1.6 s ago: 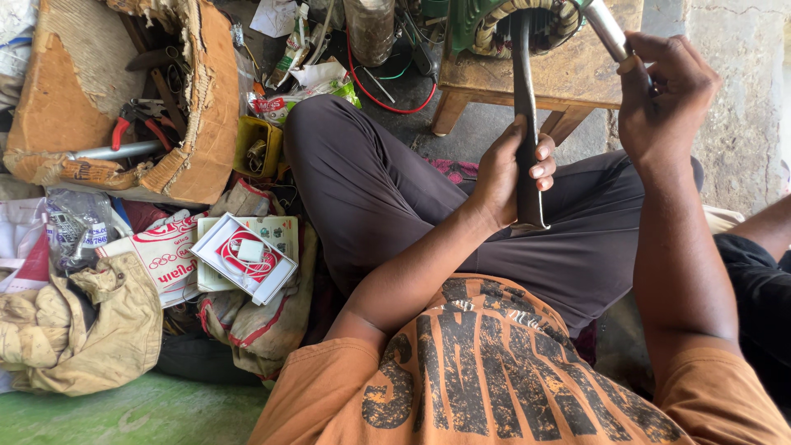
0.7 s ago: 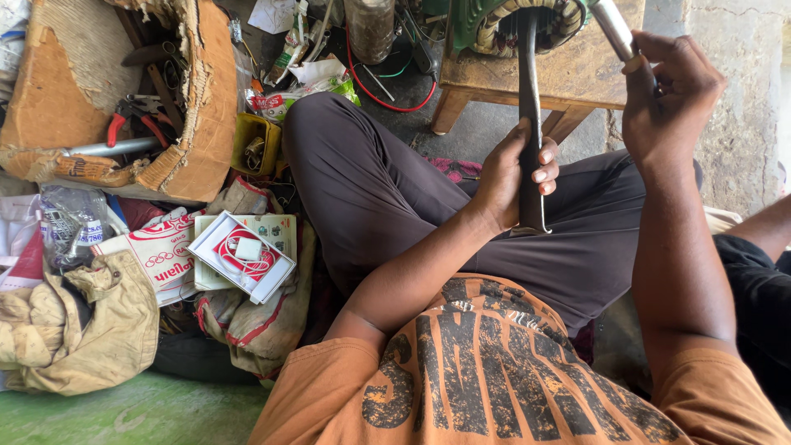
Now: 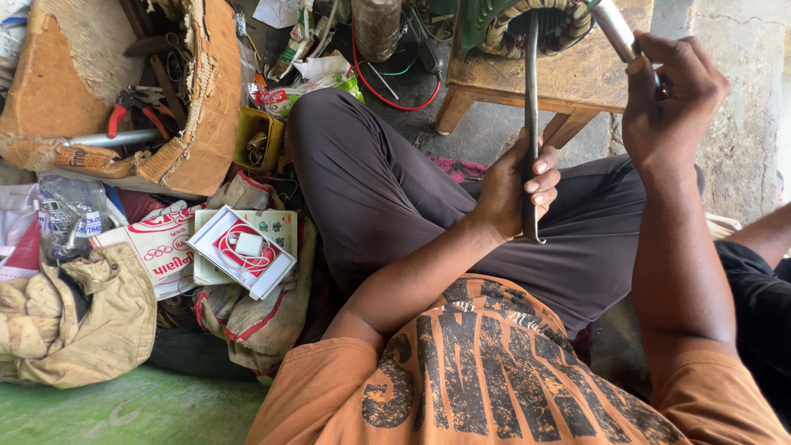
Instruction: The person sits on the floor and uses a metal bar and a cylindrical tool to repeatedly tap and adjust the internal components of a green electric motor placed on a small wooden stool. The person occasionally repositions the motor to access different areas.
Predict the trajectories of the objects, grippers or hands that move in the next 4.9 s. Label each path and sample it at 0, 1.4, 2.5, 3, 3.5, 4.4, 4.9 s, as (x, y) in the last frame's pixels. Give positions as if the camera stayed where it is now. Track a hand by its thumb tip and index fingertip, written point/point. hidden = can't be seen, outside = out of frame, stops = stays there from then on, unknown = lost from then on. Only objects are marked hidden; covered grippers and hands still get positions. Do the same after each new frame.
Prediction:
green electric motor: (526, 22) (526, 22) (526, 22) outside outside hidden hidden
long flat metal bar: (531, 124) (526, 138) (548, 230) (553, 242) (556, 243) (541, 230) (516, 227)
silver cylindrical tool: (625, 42) (561, 98) (542, 205) (537, 210) (539, 211) (528, 207) (494, 201)
left hand: (520, 130)/(537, 146) (513, 147)/(530, 171) (492, 16)/outside outside outside unknown
right hand: (641, 56)/(638, 43) (578, 107)/(572, 93) (538, 230)/(534, 205) (538, 235)/(531, 202) (540, 236)/(533, 204) (529, 230)/(527, 180) (501, 223)/(486, 184)

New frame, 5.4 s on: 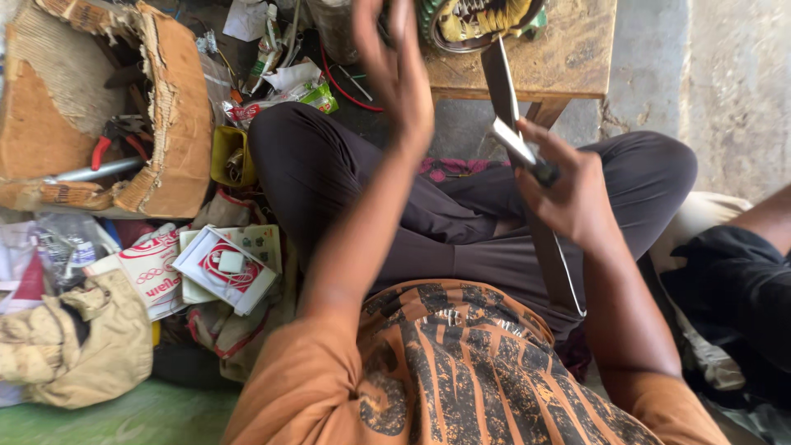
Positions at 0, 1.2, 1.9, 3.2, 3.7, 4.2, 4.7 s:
green electric motor: (480, 20) (480, 20) (480, 20) (480, 20) (480, 20) outside outside
long flat metal bar: (531, 183) (553, 128) (555, 106) (551, 156) (551, 217) (540, 223) (542, 225)
silver cylindrical tool: (524, 151) (588, 57) (612, 34) (570, 128) (561, 181) (535, 185) (539, 185)
left hand: (395, 7)/outside (550, 149)/(564, 173) (546, 115)/(563, 136) (548, 220)/(550, 227) outside outside outside
right hand: (524, 172)/(525, 122) (593, 68)/(594, 40) (626, 69)/(639, 38) (539, 167)/(558, 132) (540, 210)/(538, 185) (523, 216)/(520, 201) (528, 214)/(524, 194)

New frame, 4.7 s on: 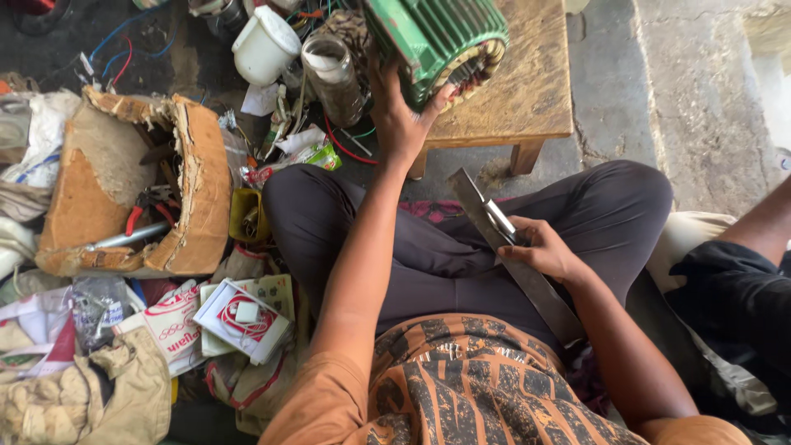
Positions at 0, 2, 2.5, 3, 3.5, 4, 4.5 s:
green electric motor: (438, 44) hidden (434, 78) (425, 65) stops
long flat metal bar: (515, 260) (508, 260) (504, 263) (483, 227) (471, 192) (478, 164) (481, 166)
silver cylindrical tool: (504, 225) (497, 232) (495, 236) (483, 197) (458, 136) (509, 119) (510, 123)
right hand: (500, 252)/(494, 235) (493, 259)/(484, 218) (488, 263)/(482, 221) (470, 228)/(473, 182) (461, 161)/(465, 123) (520, 139)/(520, 114) (522, 136)/(518, 115)

